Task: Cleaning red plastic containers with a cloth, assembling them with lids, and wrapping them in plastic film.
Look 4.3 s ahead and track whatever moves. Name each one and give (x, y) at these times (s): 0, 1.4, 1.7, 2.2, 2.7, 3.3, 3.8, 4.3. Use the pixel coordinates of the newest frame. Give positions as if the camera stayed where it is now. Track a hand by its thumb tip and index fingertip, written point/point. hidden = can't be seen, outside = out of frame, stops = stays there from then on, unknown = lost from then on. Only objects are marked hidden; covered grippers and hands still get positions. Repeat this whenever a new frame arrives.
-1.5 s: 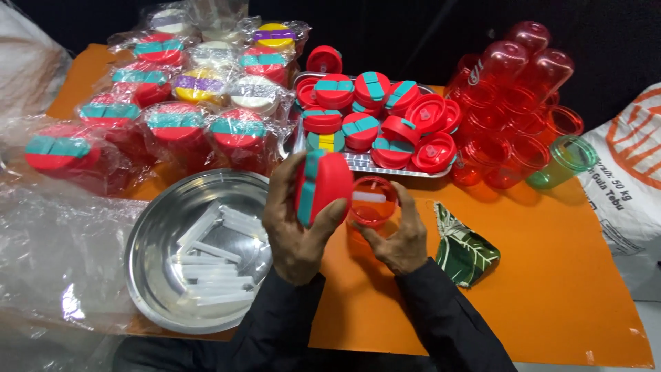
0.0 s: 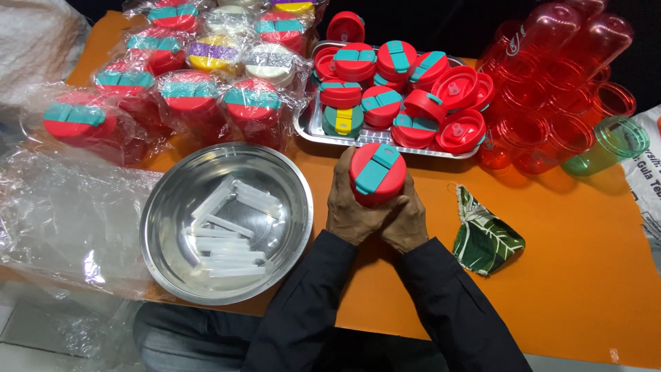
translucent red bottle: (376, 200) (365, 201) (363, 201) (366, 202) (367, 204) (369, 202) (364, 199) (362, 198)
left hand: (406, 197)/(352, 146) (394, 197)/(354, 162) (393, 197)/(364, 167) (394, 194)/(354, 163) (399, 194)/(353, 162) (397, 202)/(346, 158) (381, 183)/(347, 159) (364, 195)/(347, 157)
right hand: (382, 210)/(401, 166) (373, 206)/(361, 144) (356, 186)/(395, 156) (367, 189)/(370, 155) (386, 208)/(352, 152) (365, 221)/(358, 133) (354, 200)/(373, 146) (350, 197)/(372, 140)

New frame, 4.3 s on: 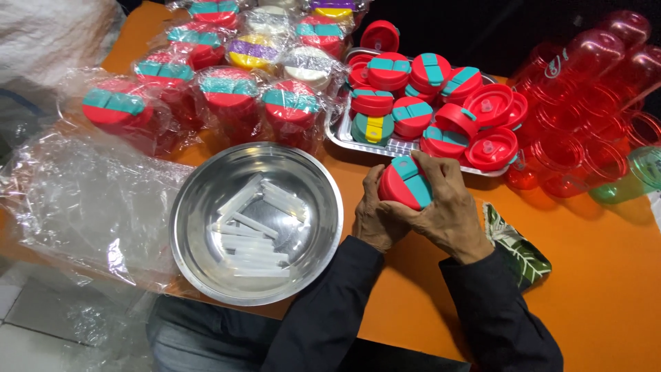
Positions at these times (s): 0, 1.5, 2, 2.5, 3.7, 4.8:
red lid with teal flaps and straw: (407, 183) (414, 186) (413, 188) (416, 187) (447, 177) (446, 180)
translucent red bottle: (398, 207) (407, 212) (407, 213) (410, 214) (427, 197) (422, 200)
clear plastic bag: hidden hidden hidden hidden (115, 214) (102, 207)
left hand: (401, 204)/(383, 164) (404, 198)/(395, 171) (407, 219)/(394, 176) (397, 225)/(391, 177) (414, 234)/(400, 200) (156, 247)/(117, 231)
right hand: (385, 205)/(413, 149) (385, 214)/(438, 166) (393, 217)/(435, 170) (389, 215)/(440, 173) (417, 222)/(456, 196) (221, 320)/(233, 263)

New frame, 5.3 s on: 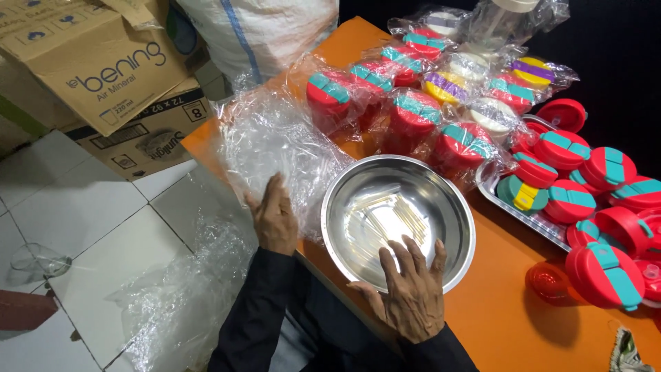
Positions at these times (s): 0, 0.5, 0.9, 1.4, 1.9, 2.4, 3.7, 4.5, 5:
clear plastic bag: (284, 160) (374, 197) (477, 268) (497, 305) (480, 296) (472, 295) (499, 286) (481, 354) (492, 368)
left hand: (283, 193)/(283, 175) (372, 231)/(377, 210) (462, 298)/(403, 208) (436, 231)/(421, 202) (440, 240)/(434, 213) (435, 229)/(425, 207) (468, 351)/(480, 301) (459, 363)/(464, 343) (494, 370)/(483, 327)
right hand: (351, 281)/(384, 252) (432, 307)/(456, 236) (516, 301)/(532, 280) (579, 355)/(553, 311) (534, 341)/(534, 324) (534, 357)/(519, 353) (564, 359)/(565, 353) outside/(522, 359) (547, 357)/(541, 346)

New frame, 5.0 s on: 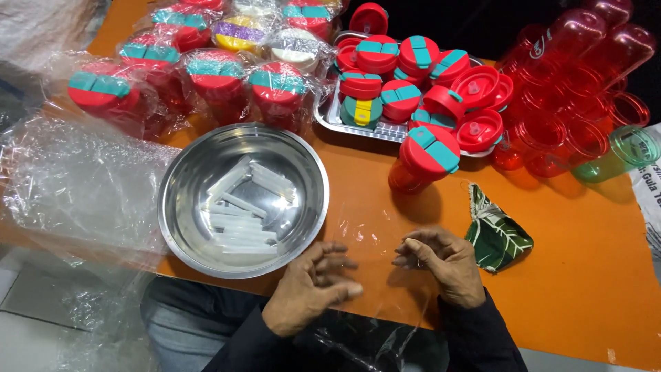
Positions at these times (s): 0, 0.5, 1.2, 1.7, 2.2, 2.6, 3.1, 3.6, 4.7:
red lid with teal flaps and straw: (431, 151) (431, 151) (431, 151) (431, 151) (431, 151) (431, 151) (431, 151) (431, 151) (425, 194)
translucent red bottle: (410, 174) (410, 174) (410, 174) (410, 174) (410, 174) (410, 174) (410, 174) (410, 174) (398, 224)
clear plastic bag: (374, 279) (383, 289) (346, 250) (374, 261) (377, 279) (380, 283) (383, 287) (387, 286) (399, 289)
left hand: (358, 287)/(350, 251) (360, 254)/(356, 264) (324, 240)/(328, 232) (380, 273)/(373, 243) (351, 293)/(366, 260) (355, 256)/(368, 244) (369, 249)/(367, 256) (374, 255)/(372, 256) (407, 252)/(380, 227)
right hand: (409, 244)/(405, 238) (421, 239)/(424, 218) (383, 294)/(377, 265) (403, 296)/(402, 276) (376, 269)/(382, 238) (393, 261)/(394, 238) (421, 251)/(396, 233) (412, 199)/(457, 160) (407, 228)/(421, 157)

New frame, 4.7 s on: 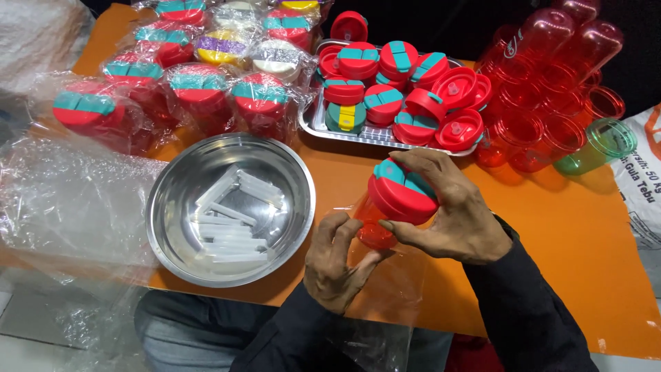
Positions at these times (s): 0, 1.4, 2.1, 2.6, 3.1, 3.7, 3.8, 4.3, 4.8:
red lid with teal flaps and straw: (404, 190) (385, 195) (390, 174) (371, 193) (369, 207) stops
translucent red bottle: (381, 221) (358, 221) (363, 207) (361, 216) (365, 232) (360, 232) stops
clear plastic bag: (382, 284) (377, 262) (368, 216) (375, 208) (373, 221) (370, 222) (370, 222) (366, 215) (363, 206)
left hand: (390, 248)/(361, 225) (399, 242)/(320, 164) (389, 235)/(341, 153) (387, 225)/(350, 145) (380, 247)/(349, 160) (375, 216)/(342, 175) (375, 214)/(343, 176) (340, 169)/(340, 175) (344, 145)/(345, 150)
right hand: (386, 224)/(395, 154) (376, 237)/(381, 155) (380, 209)/(386, 140) (396, 181)/(394, 138) (393, 177)/(386, 177) (403, 207)/(403, 210) (403, 207)/(400, 211) (409, 206)/(405, 212) (392, 208)/(395, 189)

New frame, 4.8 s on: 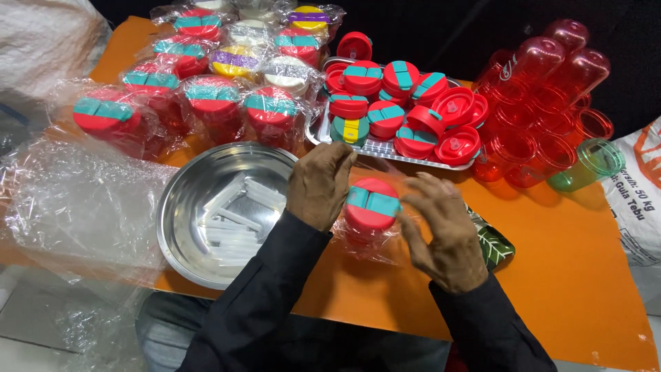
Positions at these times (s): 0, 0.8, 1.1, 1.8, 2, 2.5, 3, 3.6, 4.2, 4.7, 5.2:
clear plastic bag: (370, 212) (373, 211) (378, 209) (388, 206) (380, 205) (369, 223) (371, 223) (388, 213) (392, 210) (391, 208) (397, 199)
left hand: (353, 153)/(354, 158) (369, 154)/(364, 138) (360, 208)/(399, 178) (336, 179)/(342, 190) (348, 178)/(344, 192) (353, 181)/(366, 195) (347, 183)/(362, 186) (340, 190)/(343, 200) (347, 188)/(340, 193) (347, 186)/(342, 190) (349, 189)/(345, 186)
right hand: (398, 214)/(401, 196) (412, 213)/(391, 214) (418, 213)/(394, 199) (462, 207)/(464, 211) (425, 191)/(399, 186) (403, 235)/(381, 212) (390, 239)/(368, 202) (453, 229)/(447, 215) (466, 200)/(460, 196) (468, 197)/(468, 191) (482, 187)/(470, 172)

